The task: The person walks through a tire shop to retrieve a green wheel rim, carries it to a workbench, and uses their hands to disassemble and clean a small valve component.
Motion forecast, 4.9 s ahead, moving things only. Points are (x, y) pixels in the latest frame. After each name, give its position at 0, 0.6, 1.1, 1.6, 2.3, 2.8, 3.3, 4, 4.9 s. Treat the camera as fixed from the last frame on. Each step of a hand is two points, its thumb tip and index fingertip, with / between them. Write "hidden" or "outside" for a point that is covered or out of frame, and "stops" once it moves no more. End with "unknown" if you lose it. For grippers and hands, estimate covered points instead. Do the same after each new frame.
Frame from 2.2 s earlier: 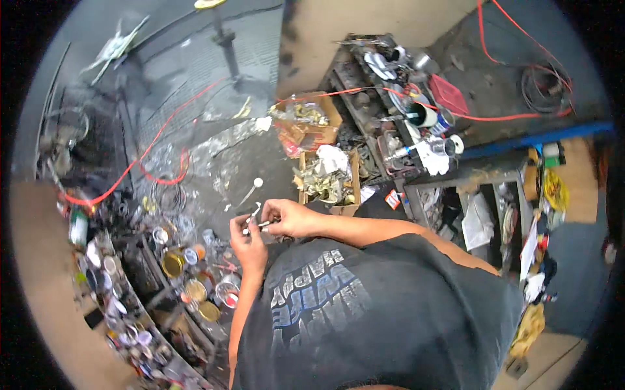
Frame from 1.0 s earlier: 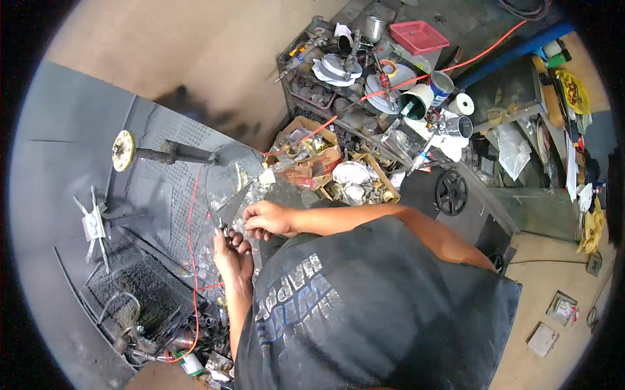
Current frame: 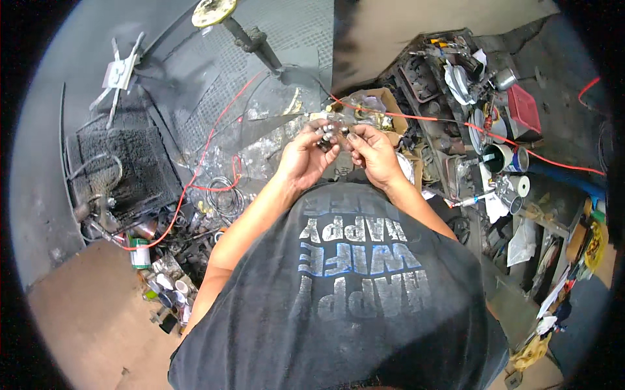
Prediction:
left hand: (318, 128)/(325, 123) (333, 134)/(334, 131) (330, 143)/(330, 138) (327, 142)/(330, 143) (326, 143)/(329, 144) (323, 143)/(326, 145) (326, 143)/(329, 143) (325, 134)/(327, 137) (310, 116)/(328, 114)
right hand: (351, 136)/(348, 137) (348, 137)/(342, 135) (343, 146)/(345, 143) (337, 150)/(336, 148) (338, 149)/(341, 144) (338, 145)/(336, 146) (336, 151)/(336, 147) (334, 142)/(335, 139) (363, 144)/(357, 140)

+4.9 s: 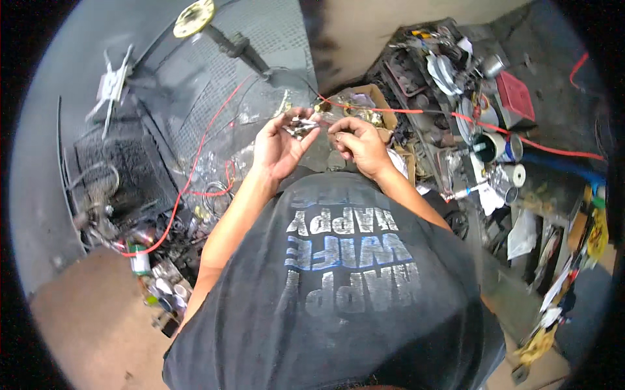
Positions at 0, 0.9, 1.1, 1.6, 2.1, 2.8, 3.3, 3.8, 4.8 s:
small metal airbrush-like valve assembly: (301, 125) (310, 138) (312, 135) (293, 127) (258, 117) (271, 136) (315, 156) (376, 187) (414, 231)
left hand: (282, 114)/(300, 110) (306, 124)/(322, 132) (312, 139)/(312, 139) (290, 125)/(286, 140) (257, 112)/(249, 127) (271, 133)/(263, 142) (315, 153)/(305, 162) (372, 185)/(359, 186) (413, 227)/(405, 223)
right hand: (337, 138)/(331, 134) (316, 129)/(320, 128) (321, 129)/(325, 133) (298, 130)/(303, 127) (262, 121)/(270, 125) (270, 143)/(272, 140) (315, 167)/(315, 164) (375, 200)/(375, 198) (413, 237)/(410, 237)

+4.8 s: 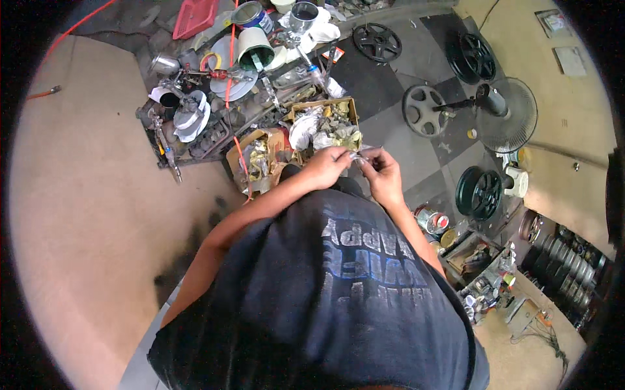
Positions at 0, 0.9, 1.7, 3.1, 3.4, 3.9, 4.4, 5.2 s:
small metal airbrush-like valve assembly: (354, 156) (256, 183) hidden hidden hidden hidden hidden (246, 131)
spray gun with black cup: (156, 119) (156, 119) (158, 123) (145, 112) (147, 113) stops
left hand: (350, 157)/(348, 164) (257, 163)/(263, 165) (171, 130)/(173, 128) (153, 113)/(154, 123) (156, 113)/(153, 122) (173, 110)/(174, 111) (175, 114)/(176, 113) (256, 151)/(255, 148)
right hand: (360, 162)/(362, 161) (329, 146)/(327, 153) (355, 180)/(352, 181) (372, 192)/(371, 193) (374, 195)/(373, 194) (365, 196)/(365, 197) (366, 216)/(365, 215) (331, 183)/(329, 174)

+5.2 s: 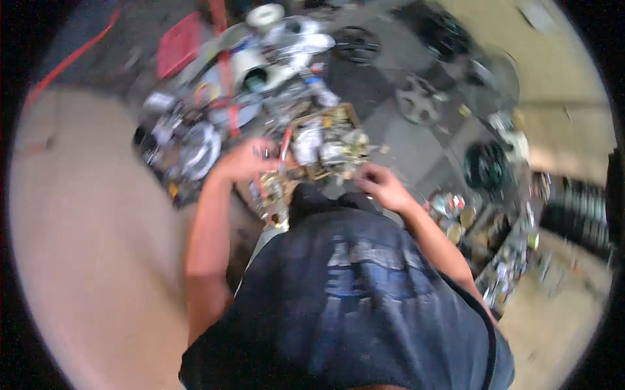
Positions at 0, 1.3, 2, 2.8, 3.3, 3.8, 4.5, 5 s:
small metal airbrush-like valve assembly: (266, 153) (448, 216) (302, 200) (295, 206) (289, 173) (293, 182) (299, 199) (358, 210)
crumpled white rag: (309, 142) (309, 142) (309, 142) (309, 142) (302, 156) (304, 153) (304, 132) (304, 132)
left hand: (281, 170)/(278, 168) (445, 227)/(440, 227) (307, 205)/(304, 207) (299, 210)/(299, 212) (295, 172)/(296, 174) (304, 169)/(303, 173) (306, 201)/(304, 204) (354, 212)/(352, 211)
right hand: (359, 186)/(355, 178) (465, 224)/(456, 215) (416, 199)/(410, 195) (300, 163)/(303, 167) (305, 161)/(310, 164) (305, 163)/(307, 167) (333, 183)/(329, 184) (372, 209)/(369, 211)

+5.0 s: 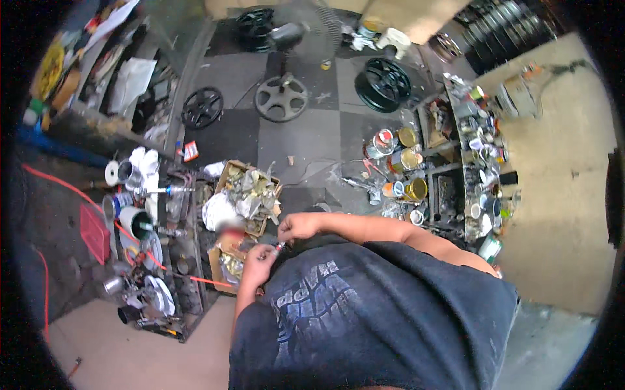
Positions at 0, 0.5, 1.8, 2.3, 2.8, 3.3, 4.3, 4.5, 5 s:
small metal airbrush-like valve assembly: (274, 249) (341, 193) (370, 180) (383, 176) (389, 152) (388, 88) (397, 11) (401, 8) (403, 1)
left hand: (273, 252)/(273, 251) (324, 206)/(326, 208) (357, 177)/(357, 182) (370, 172)/(370, 173) (380, 148)/(379, 153) (384, 92)/(383, 91) (396, 9)/(395, 10) (399, 6)/(399, 7) outside
right hand: (281, 239)/(284, 240) (362, 191)/(356, 195) (396, 177)/(389, 178) (401, 167)/(394, 170) (410, 153)/(404, 154) (406, 93)/(399, 93) (406, 15)/(404, 16) (409, 12)/(405, 12) (410, 4)/(408, 5)

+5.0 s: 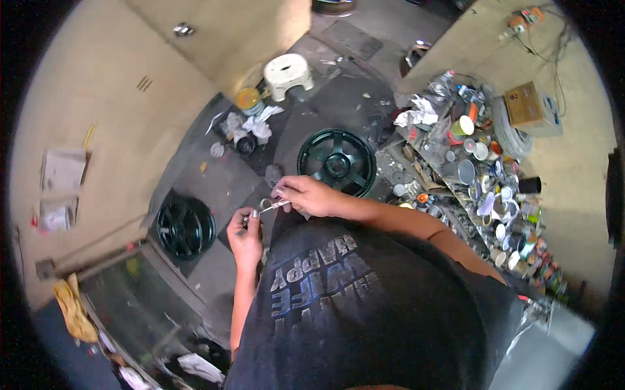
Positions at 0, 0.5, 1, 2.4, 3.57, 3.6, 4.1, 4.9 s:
small metal airbrush-like valve assembly: (264, 210) (222, 119) (250, 50) (418, 21) (459, 77) (460, 78) (466, 76) (459, 73)
left hand: (255, 211)/(257, 214) (215, 116)/(215, 121) (245, 49)/(244, 53) (418, 22)/(414, 23) (461, 75)/(456, 75) (461, 75)/(457, 75) (468, 73)/(462, 74) (461, 79)/(458, 80)
right hand: (279, 200)/(277, 197) (234, 115)/(235, 118) (262, 51)/(266, 52) (423, 24)/(426, 29) (462, 82)/(464, 89) (462, 82)/(464, 89) (466, 88)/(463, 90) (460, 82)/(457, 86)

